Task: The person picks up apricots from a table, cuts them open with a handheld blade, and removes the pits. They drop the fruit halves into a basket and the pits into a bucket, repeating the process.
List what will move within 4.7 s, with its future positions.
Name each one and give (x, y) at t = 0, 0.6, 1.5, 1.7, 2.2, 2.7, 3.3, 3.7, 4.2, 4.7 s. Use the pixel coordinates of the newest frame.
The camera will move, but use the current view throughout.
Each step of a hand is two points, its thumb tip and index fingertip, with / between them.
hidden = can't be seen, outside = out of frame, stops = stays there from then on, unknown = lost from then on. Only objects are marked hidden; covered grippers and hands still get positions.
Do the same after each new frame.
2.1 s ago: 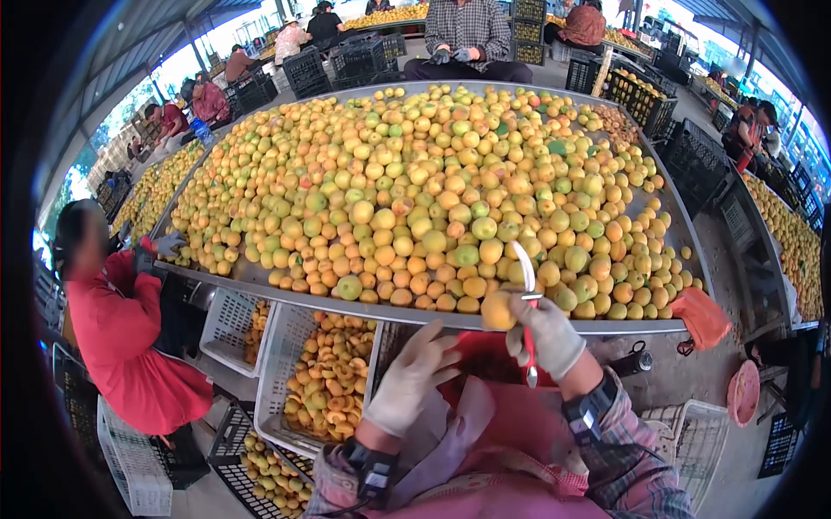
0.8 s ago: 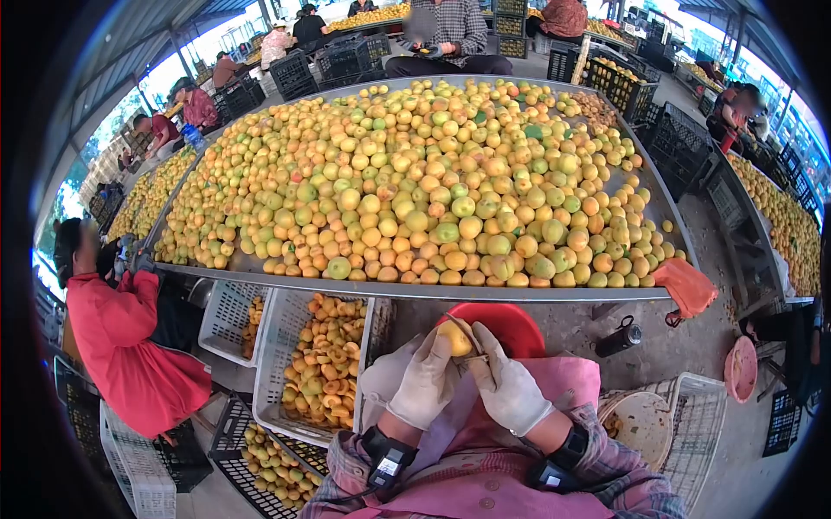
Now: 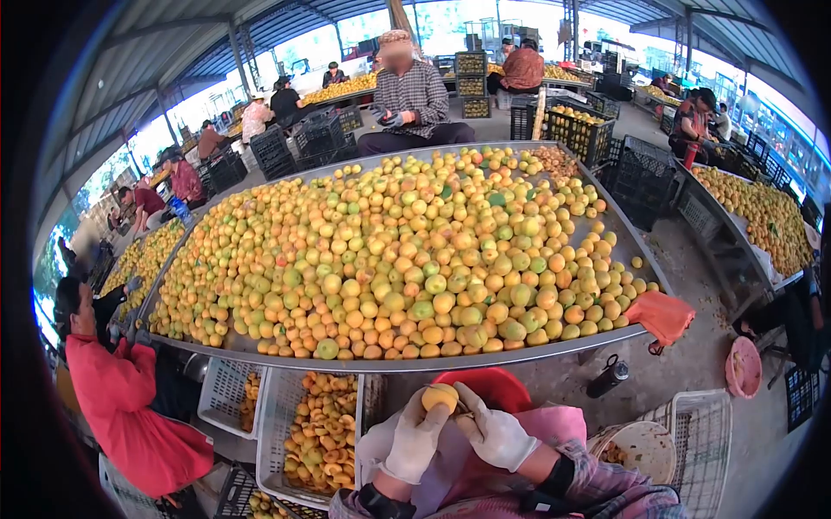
yellow apricot: (440, 398) (444, 403) (424, 407) (430, 417) (445, 416) (453, 419) (440, 412) (443, 418) (450, 432) (450, 453)
curved knife with red handle: (460, 404) (462, 411) (458, 425) (457, 428) (472, 428) hidden hidden hidden hidden hidden
left hand: (441, 403)/(445, 397) (451, 408)/(438, 391) (427, 413)/(431, 395) (448, 427)/(430, 398) (457, 429)/(441, 399) (468, 431)/(441, 393) (463, 425)/(434, 395) (467, 418)/(449, 412) (467, 434)/(455, 422) (466, 457)/(457, 442)
right hand: (457, 422)/(467, 380) (459, 424)/(460, 384) (445, 426)/(441, 390) (451, 437)/(448, 396) (460, 438)/(456, 396) (460, 440)/(459, 394) (453, 432)/(454, 390) (451, 441)/(440, 396) (454, 459)/(435, 420) (459, 480)/(433, 440)

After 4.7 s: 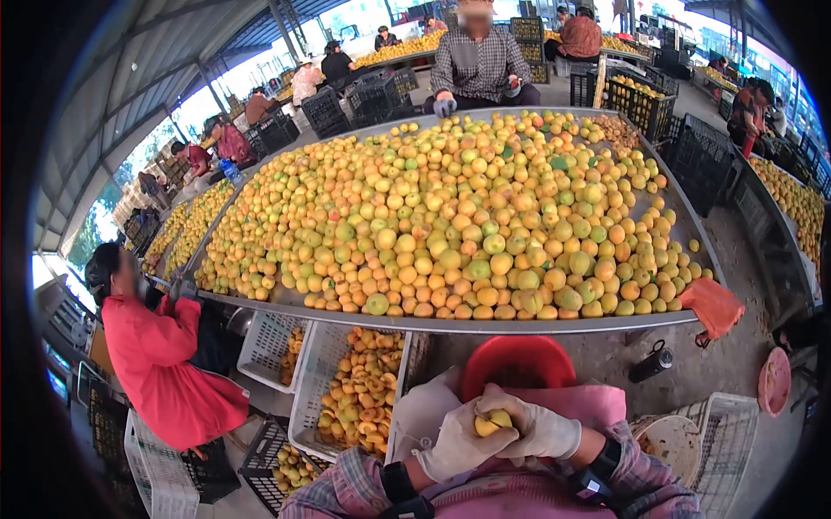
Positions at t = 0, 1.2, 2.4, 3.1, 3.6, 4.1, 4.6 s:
yellow apricot: (493, 423) (498, 401) (485, 400) (507, 421) (506, 426) (511, 417) (509, 420)
curved knife with red handle: hidden (517, 414) (574, 378) (604, 375) (591, 391) (574, 356) (574, 343)
left hand: (509, 429)/(502, 412) (515, 424)/(501, 383) (493, 423)/(498, 380) (517, 455)/(527, 400) (522, 453)/(528, 410) (529, 435)/(531, 408) (516, 399)/(525, 411)
right hand: (498, 453)/(478, 407) (498, 428)/(496, 364) (565, 354)/(551, 368) (598, 366)/(575, 365) (551, 373)/(543, 370) (561, 331)/(544, 331) (574, 320)/(553, 320)

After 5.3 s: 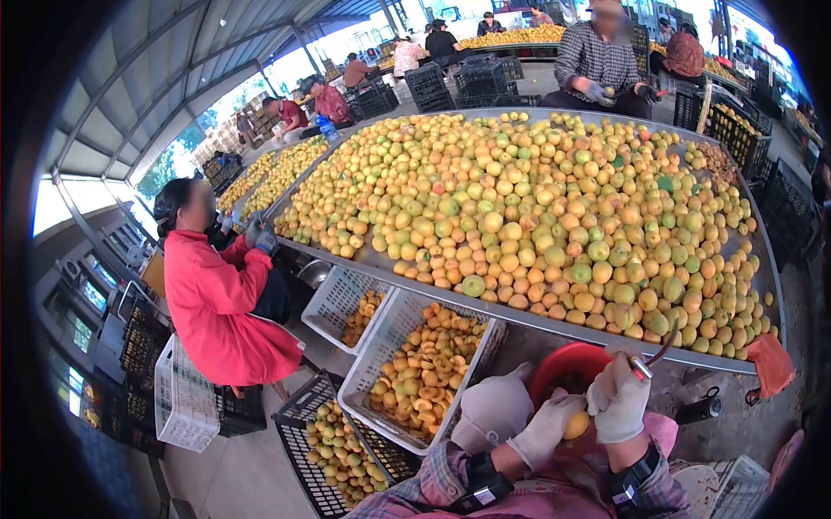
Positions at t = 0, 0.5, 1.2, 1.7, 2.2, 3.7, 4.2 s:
yellow apricot: (575, 423) (568, 427) (588, 418) (586, 426) (574, 434) hidden (565, 399)
curved knife with red handle: (634, 371) (604, 421) (669, 394) (670, 404) (650, 404) (540, 420) (649, 385)
left hand: (578, 427)/(590, 406) (583, 418)/(589, 400) (579, 392)/(606, 409) (583, 443)/(607, 421) (580, 435)/(592, 410) (542, 391)/(535, 376) (571, 389)/(576, 392)
right hand: (622, 354)/(610, 354) (580, 403)/(578, 390) (664, 370)/(651, 364) (682, 390)/(652, 395) (608, 396)/(609, 397) (526, 414)/(534, 411) (625, 372)/(616, 377)

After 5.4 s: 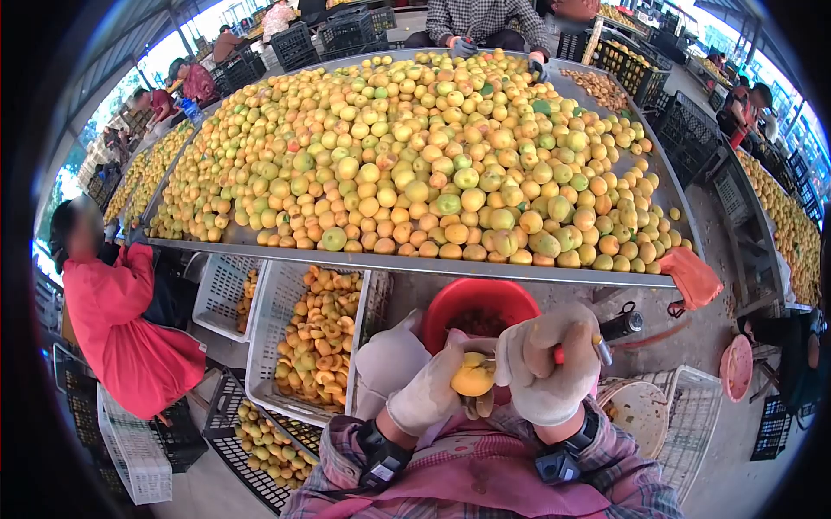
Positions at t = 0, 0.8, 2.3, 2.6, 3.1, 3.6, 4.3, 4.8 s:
yellow apricot: (473, 375) (473, 376) (468, 360) (474, 367) (475, 374) (470, 367) (451, 336) (457, 342)
curved knife with red handle: (578, 352) (539, 367) (574, 300) (590, 319) (576, 347) (531, 356) (530, 326) (492, 337)
left hand: (451, 340)/(500, 362) (497, 380)/(480, 338) (475, 344)/(482, 338) (475, 345)/(489, 345) (486, 372)/(483, 351) (482, 356)/(477, 335) (478, 366)/(460, 308) (470, 364)/(459, 312)
right hand: (591, 326)/(543, 345) (549, 337)/(504, 358) (586, 264)/(561, 298) (594, 283)/(560, 312) (536, 326)/(518, 352) (482, 341)/(481, 345) (510, 308)/(492, 310) (466, 344)/(455, 330)

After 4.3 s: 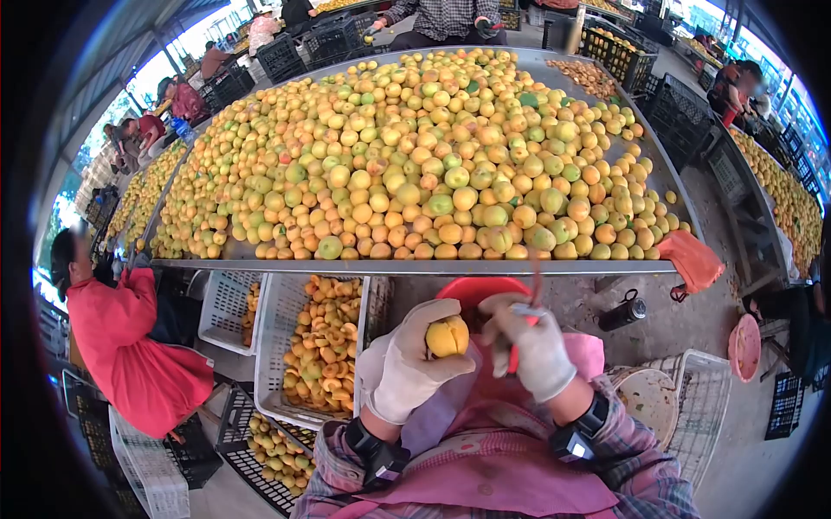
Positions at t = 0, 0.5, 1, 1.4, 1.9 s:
yellow apricot: (447, 337) (452, 343) (444, 360) (446, 349) (426, 320)
curved knife with red handle: (525, 322) (488, 336) (472, 345) (475, 335) (486, 323)
left hand: (475, 365)/(454, 308) (466, 364)/(452, 312) (464, 375)/(448, 325) (465, 363)/(451, 316) (438, 333)/(430, 298)
right hand: (503, 305)/(486, 308) (462, 344)/(451, 331) (452, 353)/(436, 339) (460, 338)/(445, 343) (466, 342)/(466, 311)

